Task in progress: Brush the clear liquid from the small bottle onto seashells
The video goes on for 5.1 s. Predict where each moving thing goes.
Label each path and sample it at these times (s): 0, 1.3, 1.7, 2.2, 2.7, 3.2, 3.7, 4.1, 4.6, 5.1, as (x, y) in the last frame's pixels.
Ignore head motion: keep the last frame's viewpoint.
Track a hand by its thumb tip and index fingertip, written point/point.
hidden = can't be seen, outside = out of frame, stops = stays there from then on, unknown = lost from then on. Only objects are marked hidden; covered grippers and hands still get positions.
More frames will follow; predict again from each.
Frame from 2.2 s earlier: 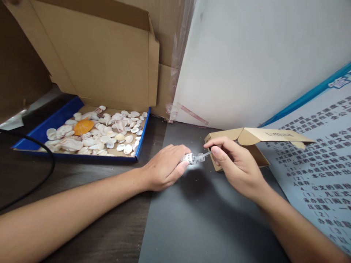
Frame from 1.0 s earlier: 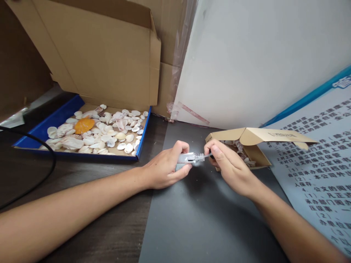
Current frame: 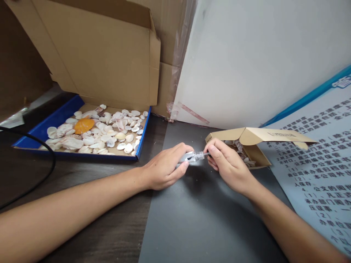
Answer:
small clear bottle: (188, 158) (188, 159) (188, 157) (187, 157) (188, 156) (188, 155) (182, 149) (183, 145) stops
black bottle cap with brush: (210, 153) (210, 153) (209, 151) (208, 154) (208, 152) (214, 153) (214, 148) (206, 148) (201, 161) (195, 167)
left hand: (188, 163)/(194, 158) (188, 164)/(194, 158) (188, 163)/(193, 157) (188, 162)/(193, 155) (188, 162)/(193, 154) (187, 161)/(189, 154) (183, 155)/(183, 150) (184, 149)/(184, 145) (143, 142)/(146, 146) (133, 117)/(137, 119)
right hand: (208, 145)/(206, 156) (208, 145)/(210, 153) (208, 146)/(206, 150) (206, 143)/(206, 154) (207, 144)/(206, 153) (212, 138)/(215, 154) (218, 135)/(218, 151) (208, 143)/(210, 152) (200, 163)/(197, 166) (192, 171)/(193, 176)

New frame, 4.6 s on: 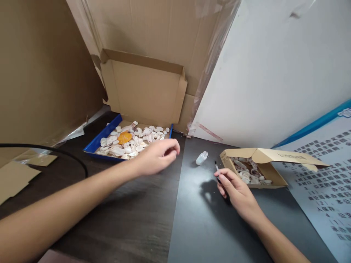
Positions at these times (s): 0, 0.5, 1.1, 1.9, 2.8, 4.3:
black bottle cap with brush: (219, 173) (213, 178) (212, 178) (211, 179) (212, 181) (217, 185)
white speckled seashell: hidden hidden hidden hidden (161, 125) (197, 169)
left hand: (173, 153)/(175, 157) (160, 132)/(162, 133) (162, 132)/(161, 135) (158, 129)/(160, 133) (161, 126)/(159, 129) (205, 167)/(196, 176)
right hand: (219, 174)/(215, 178) (212, 181)/(211, 187) (213, 180)/(212, 190) (213, 180)/(210, 190) (213, 181)/(210, 191) (214, 182)/(218, 195)

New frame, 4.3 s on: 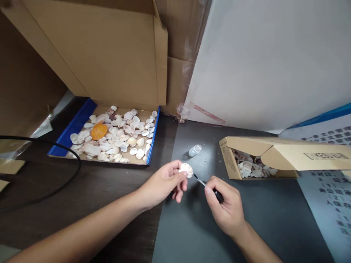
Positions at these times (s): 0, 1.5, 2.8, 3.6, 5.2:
black bottle cap with brush: (210, 188) (206, 195) (207, 188) (205, 192) hidden
white speckled seashell: (186, 170) (187, 178) stops
left hand: (194, 171)/(185, 177) (193, 186)/(183, 188) (194, 187)/(184, 189) (197, 185)/(185, 188) (196, 184)/(185, 187)
right hand: (205, 186)/(209, 201) (202, 192)/(203, 193) (207, 190)/(204, 191) (207, 193)/(203, 196) unknown

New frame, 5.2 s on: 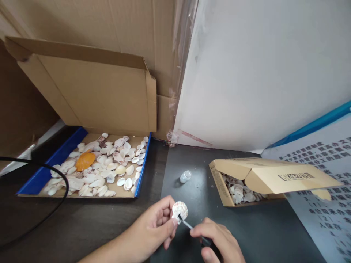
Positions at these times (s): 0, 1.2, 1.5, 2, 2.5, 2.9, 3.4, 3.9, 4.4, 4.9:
black bottle cap with brush: hidden (204, 225) (200, 238) (205, 235) (207, 230) (198, 239) (202, 229) (202, 225) (197, 237) (194, 239)
white speckled seashell: (180, 211) (179, 208) (178, 206) (179, 208) (179, 207) (180, 209) (180, 212) (179, 215) (181, 218) (183, 218)
left hand: (187, 217)/(177, 222) (184, 214)/(172, 218) (183, 214)/(171, 216) (183, 216)/(172, 217) (183, 215)/(173, 216) (184, 216)/(175, 219) (185, 218)/(175, 222) (184, 218)/(177, 226) (186, 222)/(179, 224) (185, 221)/(180, 225)

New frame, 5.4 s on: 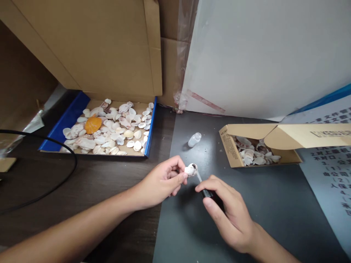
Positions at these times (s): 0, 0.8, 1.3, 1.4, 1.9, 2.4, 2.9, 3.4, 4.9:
black bottle cap with brush: (203, 186) (206, 178) (213, 175) (205, 184) (209, 172) (204, 182) (208, 183) (211, 173) (209, 173)
white speckled seashell: (190, 169) (191, 171) (190, 170) (190, 170) (186, 166) (187, 167) (188, 168) (190, 169) (187, 162)
left hand: (192, 174)/(183, 176) (192, 172)/(182, 174) (193, 172)/(183, 174) (193, 173)/(183, 174) (192, 174)/(182, 172) (191, 175)/(182, 173) (190, 175)/(183, 175) (190, 176)/(183, 175) (187, 168)/(182, 167)
right hand: (203, 201)/(196, 196) (218, 173)/(211, 179) (223, 170)/(214, 176) (219, 175)/(210, 182) (217, 178)/(211, 183) (219, 178)/(211, 182) (220, 180)/(210, 182) (221, 178)/(212, 179) (207, 179)/(204, 175)

